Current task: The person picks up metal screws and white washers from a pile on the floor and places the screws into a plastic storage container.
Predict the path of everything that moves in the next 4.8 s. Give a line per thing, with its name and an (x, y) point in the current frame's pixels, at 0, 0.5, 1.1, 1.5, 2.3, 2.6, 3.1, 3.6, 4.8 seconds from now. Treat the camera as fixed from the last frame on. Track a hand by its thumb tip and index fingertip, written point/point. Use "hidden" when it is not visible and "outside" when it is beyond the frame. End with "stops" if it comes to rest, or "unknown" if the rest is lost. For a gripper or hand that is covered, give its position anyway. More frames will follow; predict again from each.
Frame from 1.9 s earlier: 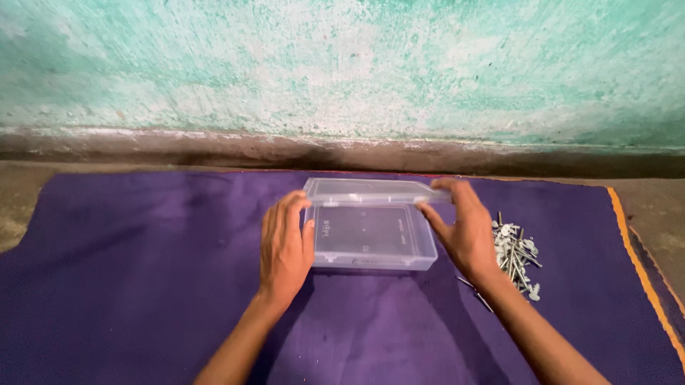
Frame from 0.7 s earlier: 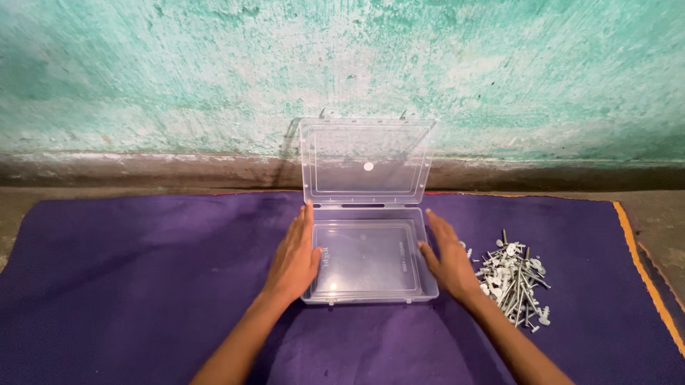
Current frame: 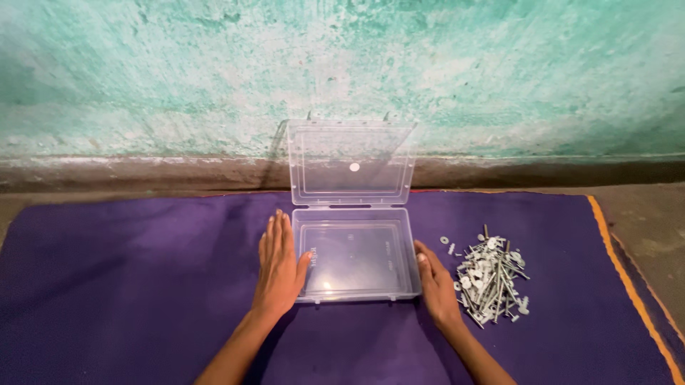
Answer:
long metal screw: hidden hidden hidden hidden (511, 280) (509, 274) (409, 244) (314, 256) (275, 250)
left hand: (308, 253)/(282, 216) (372, 288)/(387, 230) (491, 289)/(539, 255) (534, 301)/(543, 283) (533, 301)/(532, 278) (534, 301)/(520, 263) (424, 272)/(410, 246) (311, 276)/(303, 257) (278, 265)/(260, 247)
right hand: (422, 255)/(418, 241) (491, 274)/(491, 261) (551, 285)/(552, 275) (555, 291)/(562, 278) (530, 289)/(529, 284) (527, 279)/(527, 274) (419, 260)/(421, 250) (313, 272)/(309, 264) (269, 263)/(269, 253)

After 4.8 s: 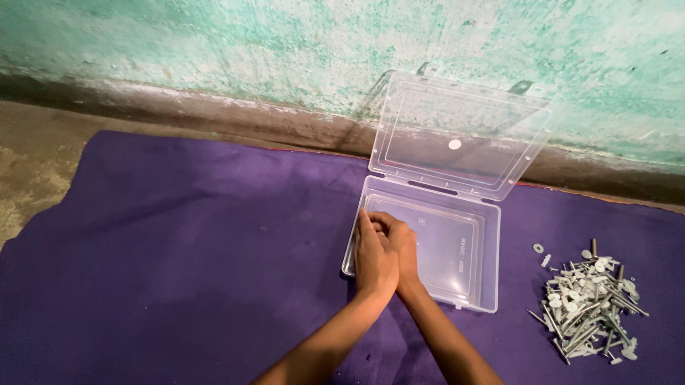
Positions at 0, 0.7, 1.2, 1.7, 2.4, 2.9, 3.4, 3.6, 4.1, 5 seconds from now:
long metal screw: (363, 213) (365, 213) (344, 214) (320, 212) (313, 204) stops
pile of screws and white washers: (589, 305) (589, 305) (589, 305) (589, 305) (589, 305) (589, 305) (617, 281) (613, 273) (609, 286) (617, 290)
left hand: (382, 232)/(361, 208) (379, 238)/(362, 216) (364, 232)/(345, 215) (331, 235)/(322, 216) (473, 218)/(456, 185) (622, 341)/(606, 298) (644, 306)/(656, 264) (646, 281)/(662, 256) outside outside
right hand: (371, 228)/(369, 216) (368, 236)/(367, 207) (353, 238)/(351, 210) (331, 235)/(331, 204) (446, 203)/(449, 177) (618, 322)/(678, 316) (647, 289)/outside (655, 289)/outside outside outside

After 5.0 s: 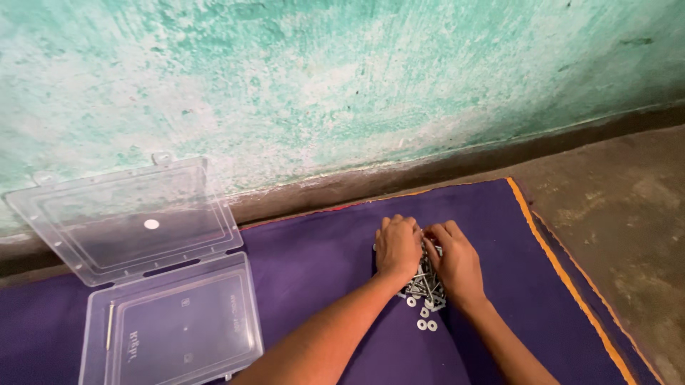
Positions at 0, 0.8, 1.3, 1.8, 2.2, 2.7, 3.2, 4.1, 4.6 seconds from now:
long metal screw: (425, 244) (347, 217) (230, 257) (141, 311) (125, 320) (123, 323) (117, 325) (125, 321) (125, 321)
pile of screws and white washers: (422, 273) (417, 258) stops
left hand: (419, 233)/(416, 232) (325, 244)/(321, 247) (189, 299)/(189, 306) (93, 364)/(96, 362) (88, 362)/(97, 357) (84, 364)/(92, 362) (76, 360)/(88, 358) (370, 282)/(366, 277) (436, 299)/(438, 289)
right hand: (425, 241)/(428, 233) (333, 246)/(330, 239) (200, 292)/(196, 290) (94, 347)/(100, 348) (83, 356)/(87, 354) (78, 358)/(82, 350) (75, 357)/(74, 346) (368, 287)/(370, 280) (437, 299)/(438, 294)

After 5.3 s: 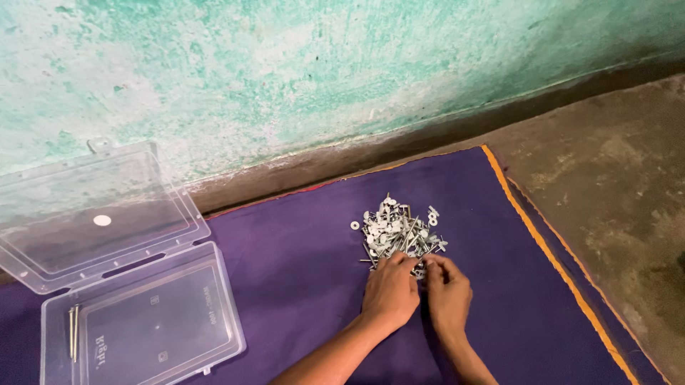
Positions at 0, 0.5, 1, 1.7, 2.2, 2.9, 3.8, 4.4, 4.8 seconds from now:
long metal screw: (417, 262) (419, 265) (406, 263) (297, 244) (160, 287) (89, 331) (84, 324) (77, 331) (76, 330)
left hand: (410, 278)/(414, 260) (397, 265)/(404, 261) (380, 267)/(393, 253) (258, 314)/(260, 284) (108, 364)/(106, 335) (45, 374)/(58, 381) (48, 379)/(35, 367) (31, 380)/(42, 370) (44, 376)/(52, 367)
right hand: (433, 266)/(428, 261) (431, 268)/(433, 259) (418, 269)/(419, 260) (270, 292)/(273, 281) (107, 343)/(111, 332) (41, 370)/(54, 362) (32, 369)/(40, 364) (32, 372)/(33, 362) (39, 370)/(28, 358)

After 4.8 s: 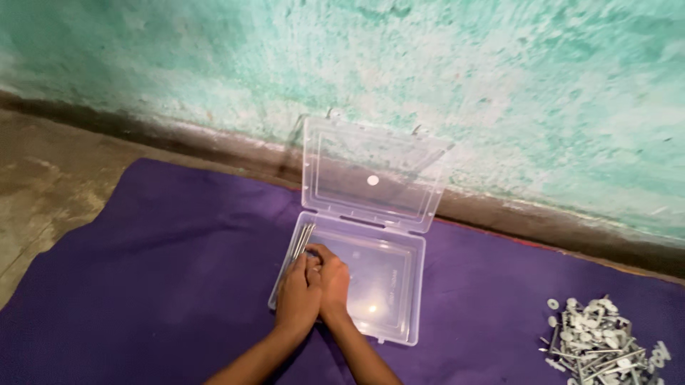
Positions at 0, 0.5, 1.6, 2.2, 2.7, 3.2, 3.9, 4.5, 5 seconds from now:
long metal screw: hidden hidden hidden (684, 380) (667, 347) (444, 248) (328, 243) (311, 242) (313, 240)
left hand: (312, 267)/(311, 262) (449, 271)/(435, 245) outside/(681, 370) outside outside (467, 303)/(468, 267) (329, 273)/(324, 253) (311, 262)/(309, 253) (313, 262)/(310, 247)
right hand: (311, 260)/(308, 248) (439, 256)/(438, 240) outside outside outside (474, 286)/(475, 283) (333, 270)/(332, 264) (314, 263)/(314, 257) (315, 264)/(315, 252)

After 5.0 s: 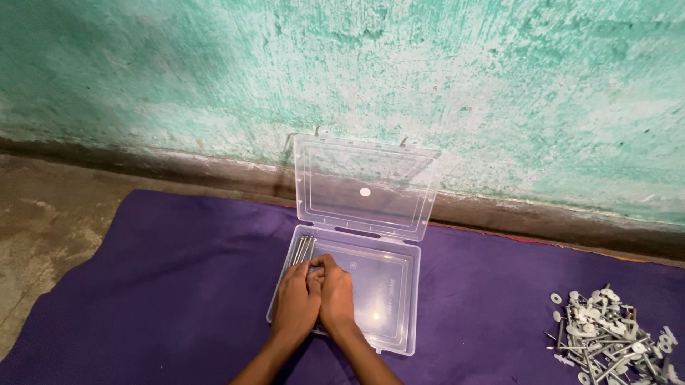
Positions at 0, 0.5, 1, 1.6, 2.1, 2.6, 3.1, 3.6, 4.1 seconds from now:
long metal screw: (310, 252) (310, 252) (313, 251) (327, 249) stops
left hand: (311, 275)/(307, 260) (313, 277)/(309, 265) (315, 286)/(317, 268) (355, 283)/(356, 255) (583, 352)/(588, 313) outside/(678, 384) outside/(640, 368) outside outside/(635, 377)
right hand: (313, 277)/(313, 265) (313, 276)/(311, 256) (314, 284)/(320, 250) (356, 281)/(356, 248) (592, 351)/(602, 308) outside outside/(677, 377) outside/(668, 377) outside/(667, 378)

